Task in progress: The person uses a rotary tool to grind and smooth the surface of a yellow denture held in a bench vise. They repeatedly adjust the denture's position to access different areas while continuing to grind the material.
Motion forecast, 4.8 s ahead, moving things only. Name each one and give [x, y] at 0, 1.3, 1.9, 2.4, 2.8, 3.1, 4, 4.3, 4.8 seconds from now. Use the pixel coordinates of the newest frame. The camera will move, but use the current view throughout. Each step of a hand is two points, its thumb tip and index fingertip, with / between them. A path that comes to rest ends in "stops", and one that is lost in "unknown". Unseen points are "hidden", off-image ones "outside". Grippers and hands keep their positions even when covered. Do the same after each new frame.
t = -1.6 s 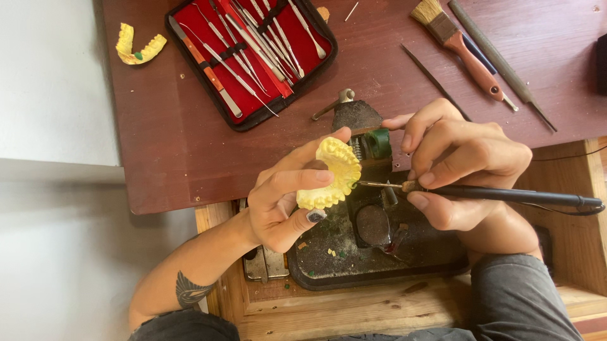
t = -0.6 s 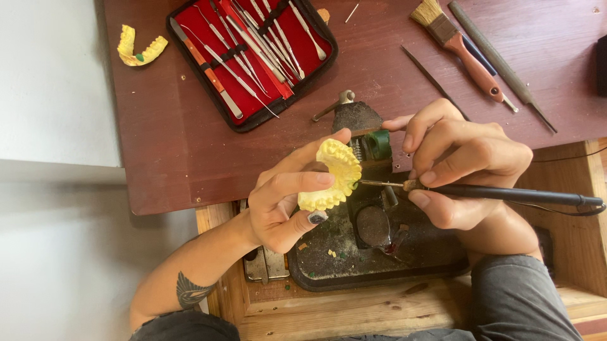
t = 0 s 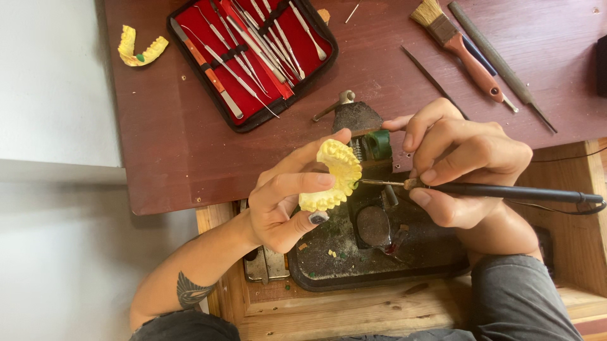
left hand: [315, 212]/[330, 183] [320, 217]/[332, 189] [318, 218]/[333, 190] [327, 220]/[335, 191] [329, 220]/[335, 192] [328, 220]/[336, 192] [336, 220]/[334, 191] stops

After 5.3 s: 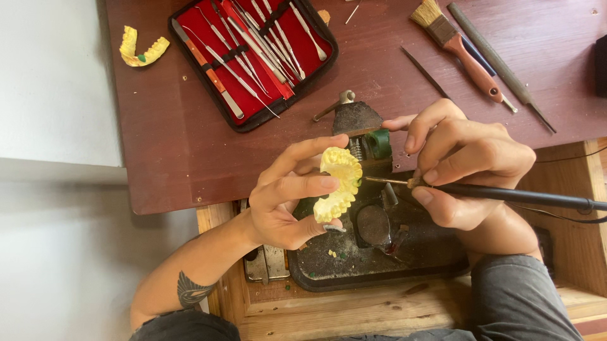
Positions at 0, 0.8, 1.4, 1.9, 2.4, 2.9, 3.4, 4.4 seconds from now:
yellow dental model: [346, 182] [345, 180] [344, 178] [340, 173] [334, 179] [329, 170] stops
black corded pen tool with metal tip: [487, 192] [486, 193] [487, 191] [494, 187] [499, 185] [503, 109] stops
left hand: [336, 220]/[333, 184] [331, 220]/[331, 183] [328, 216]/[330, 184] [315, 205]/[325, 176] [305, 197]/[328, 169] [297, 182]/[299, 144] [296, 179]/[293, 140] [299, 181]/[283, 144]
right hand: [416, 181]/[434, 181] [415, 183]/[434, 181] [415, 182]/[432, 180] [420, 188]/[436, 179] [431, 193]/[444, 179] [461, 126]/[469, 108] [449, 126]/[458, 110] [447, 126]/[457, 111]

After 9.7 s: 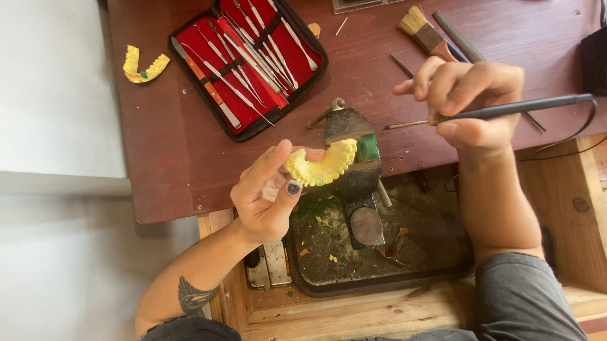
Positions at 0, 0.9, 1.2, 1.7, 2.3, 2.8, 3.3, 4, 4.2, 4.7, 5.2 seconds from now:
yellow dental model: [323, 170] [325, 173] [326, 180] [330, 183] stops
black corded pen tool with metal tip: [490, 112] [458, 221] [457, 213] [456, 211] [456, 212] [454, 210] [454, 210] [456, 209] stops
left hand: [294, 184]/[281, 148] [310, 201]/[297, 163] [317, 218]/[315, 187] [338, 216]/[291, 163] [337, 218]/[289, 166] [321, 210]/[299, 155] [318, 215]/[303, 148] [315, 216]/[304, 148] [316, 215]/[305, 149] [319, 214]/[304, 153] [320, 215]/[305, 156]
right hand: [438, 126]/[450, 111] [384, 208]/[395, 205] [388, 199]/[401, 197] [392, 197]/[402, 194] [389, 194]/[402, 194] [393, 197]/[403, 194] [389, 197]/[401, 196] [393, 193]/[404, 195] stops

